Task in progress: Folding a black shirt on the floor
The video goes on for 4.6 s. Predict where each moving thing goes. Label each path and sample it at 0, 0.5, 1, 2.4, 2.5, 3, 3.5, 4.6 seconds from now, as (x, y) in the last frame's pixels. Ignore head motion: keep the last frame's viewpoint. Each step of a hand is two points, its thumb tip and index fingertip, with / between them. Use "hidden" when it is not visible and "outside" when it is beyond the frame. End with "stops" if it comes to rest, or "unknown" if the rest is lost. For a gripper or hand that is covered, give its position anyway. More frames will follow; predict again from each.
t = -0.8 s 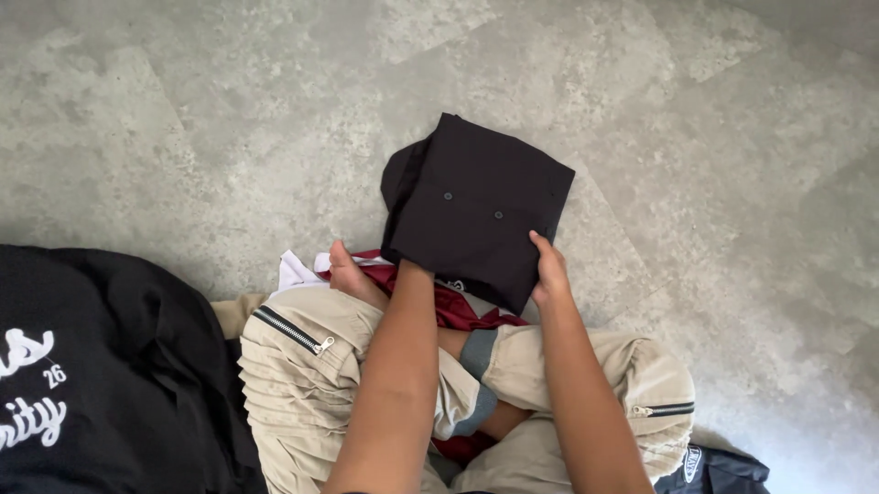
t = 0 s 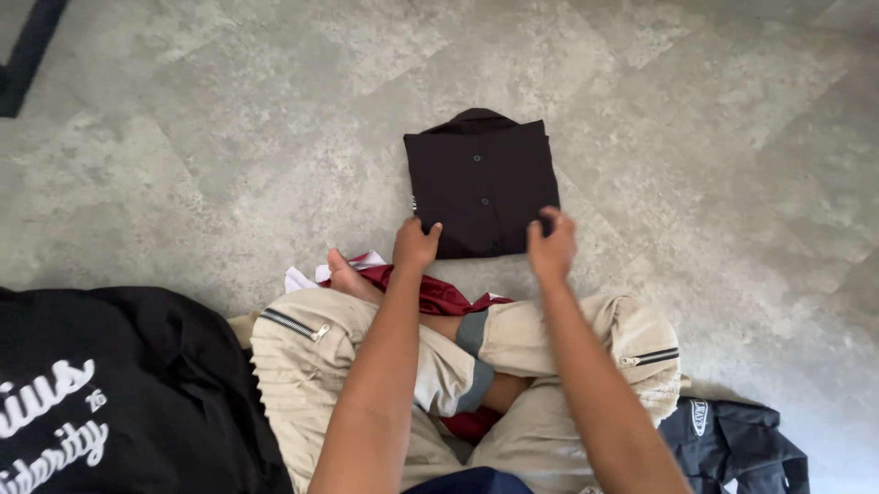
black button-up shirt: (482, 187) (482, 226) (481, 221) (474, 215) (458, 203) (492, 181) (476, 217) (477, 215)
left hand: (441, 223)/(421, 222) (431, 237)/(403, 238) (425, 184)/(410, 189) (508, 199)/(486, 189) (508, 194)/(487, 190) (449, 166)/(453, 170) (414, 185)/(402, 189) (422, 200)/(394, 203)
right hand: (535, 223)/(543, 211) (560, 237)/(559, 236) (539, 192)/(555, 178) (505, 225)/(517, 201) (477, 245)/(474, 223) (544, 186)/(553, 191) (534, 207)/(547, 199) (520, 210)/(532, 217)

